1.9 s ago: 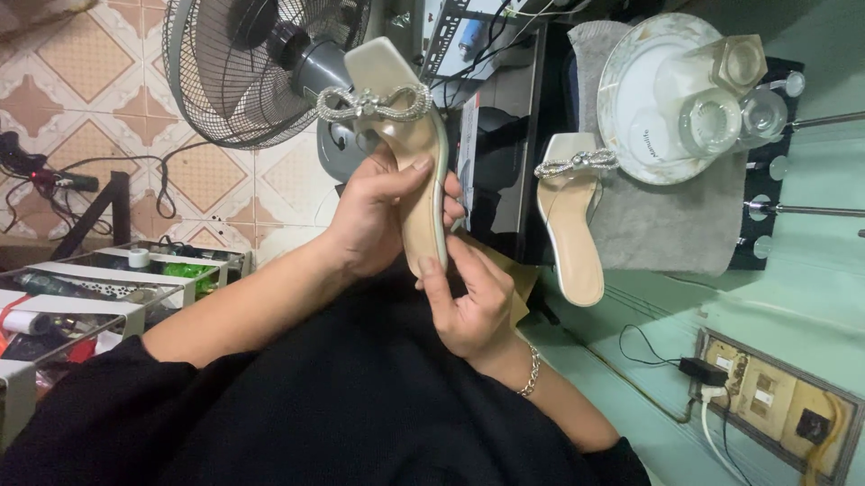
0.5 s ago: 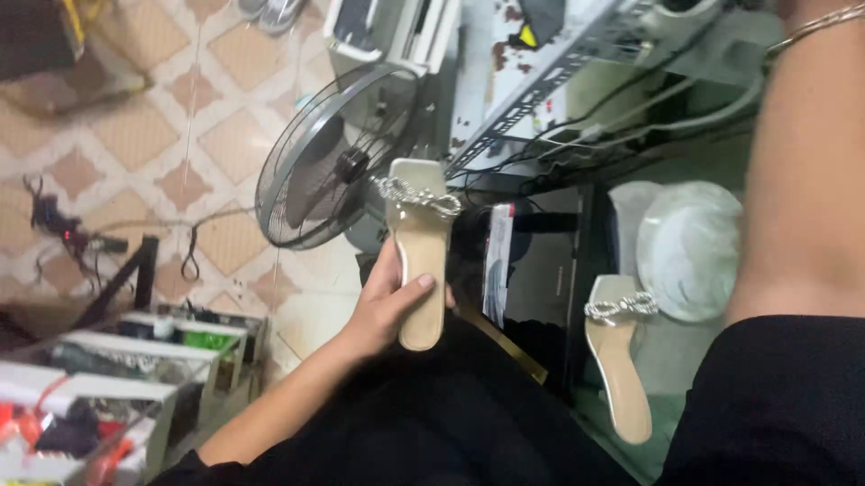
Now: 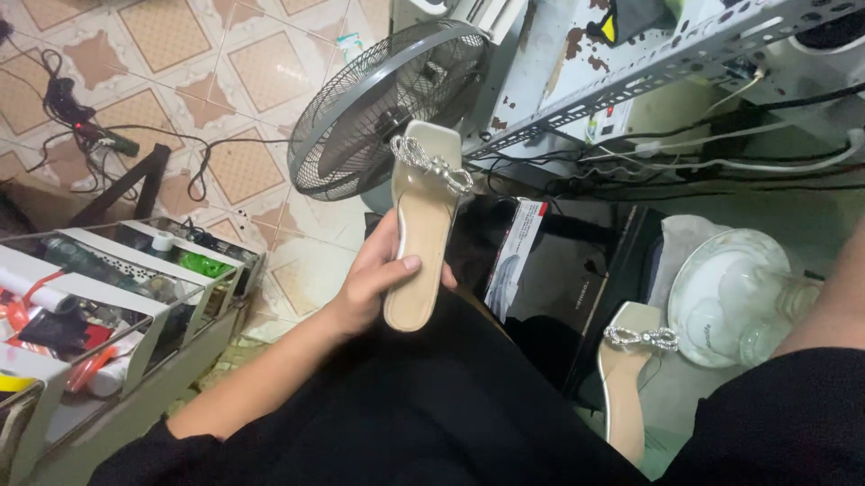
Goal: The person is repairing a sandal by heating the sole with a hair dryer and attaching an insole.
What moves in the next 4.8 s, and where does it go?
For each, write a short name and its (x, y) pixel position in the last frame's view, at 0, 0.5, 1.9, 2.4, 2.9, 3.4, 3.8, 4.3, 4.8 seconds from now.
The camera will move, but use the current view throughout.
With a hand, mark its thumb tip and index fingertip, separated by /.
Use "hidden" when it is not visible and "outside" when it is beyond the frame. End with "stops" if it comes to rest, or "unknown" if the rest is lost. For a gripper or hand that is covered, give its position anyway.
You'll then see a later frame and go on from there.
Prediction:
beige sandal with rhinestone bow: (424, 224) (417, 202) (395, 171) (389, 168) (395, 166) (396, 167) (395, 165) (405, 168) (420, 178)
red and black hair dryer: hidden hidden (653, 440) (648, 420) (642, 406) (640, 399) (634, 407) (634, 413) (621, 402)
left hand: (416, 260)/(437, 208) (391, 212)/(430, 194) (373, 185)/(401, 170) (373, 184)/(395, 166) (381, 186)/(398, 160) (381, 188)/(398, 159) (381, 188)/(399, 153) (388, 190)/(412, 160) (399, 201)/(418, 150)

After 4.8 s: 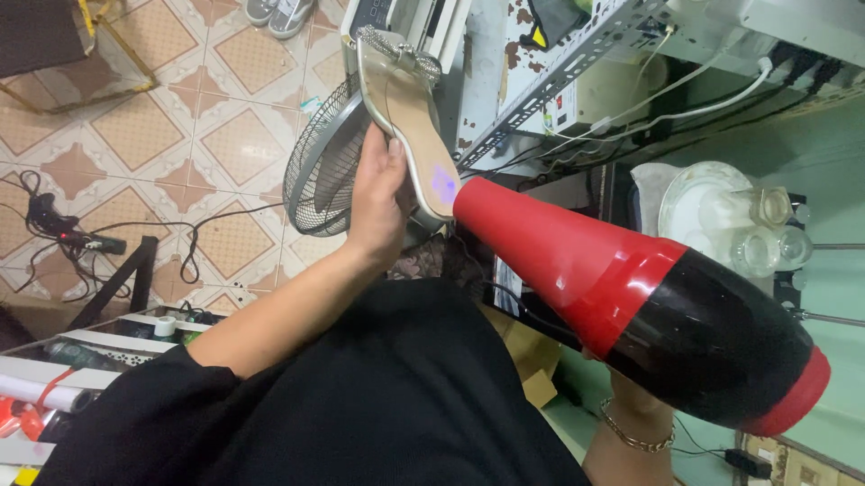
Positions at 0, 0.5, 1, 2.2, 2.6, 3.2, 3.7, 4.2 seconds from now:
beige sandal with rhinestone bow: (409, 121) (422, 119) (441, 130) (452, 156) (449, 152) stops
red and black hair dryer: (642, 300) (640, 302) (635, 293) (621, 282) (625, 273) (626, 265) (629, 265) (619, 279)
left hand: (396, 140)/(404, 103) (403, 159)/(402, 98) (346, 145)/(426, 102) (460, 216)/(441, 130) (458, 216)/(439, 131) (454, 218)/(435, 131) (452, 213)/(430, 132) (439, 199)/(426, 132)
right hand: (583, 315)/(622, 282) (561, 282)/(583, 261) (584, 310)/(609, 284) (638, 329)/(611, 295) (620, 317)/(596, 300) (582, 309)/(579, 295) (583, 310)/(582, 294) (582, 296)/(582, 282)

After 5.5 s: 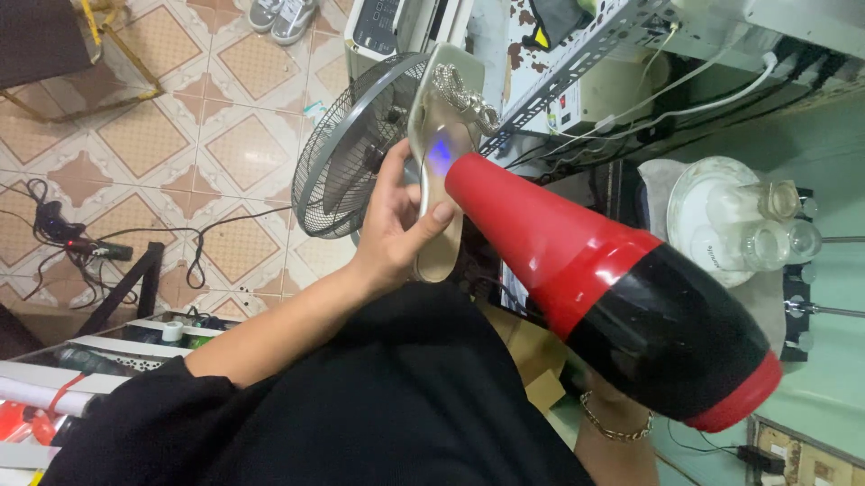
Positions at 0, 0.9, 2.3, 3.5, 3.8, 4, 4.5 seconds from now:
beige sandal with rhinestone bow: (441, 161) (438, 160) (437, 166) (407, 181) (408, 186) (410, 181) (483, 232)
red and black hair dryer: (616, 286) (621, 283) (619, 291) outside hidden hidden hidden
left hand: (448, 208)/(422, 135) (438, 208)/(425, 139) (368, 173)/(422, 137) (397, 161)/(414, 154) (390, 165)/(411, 162) (391, 167)/(409, 149) (458, 259)/(479, 194)
right hand: (560, 308)/(612, 266) (582, 290)/(606, 246) (538, 303)/(617, 226) outside outside outside (503, 252)/(553, 159)

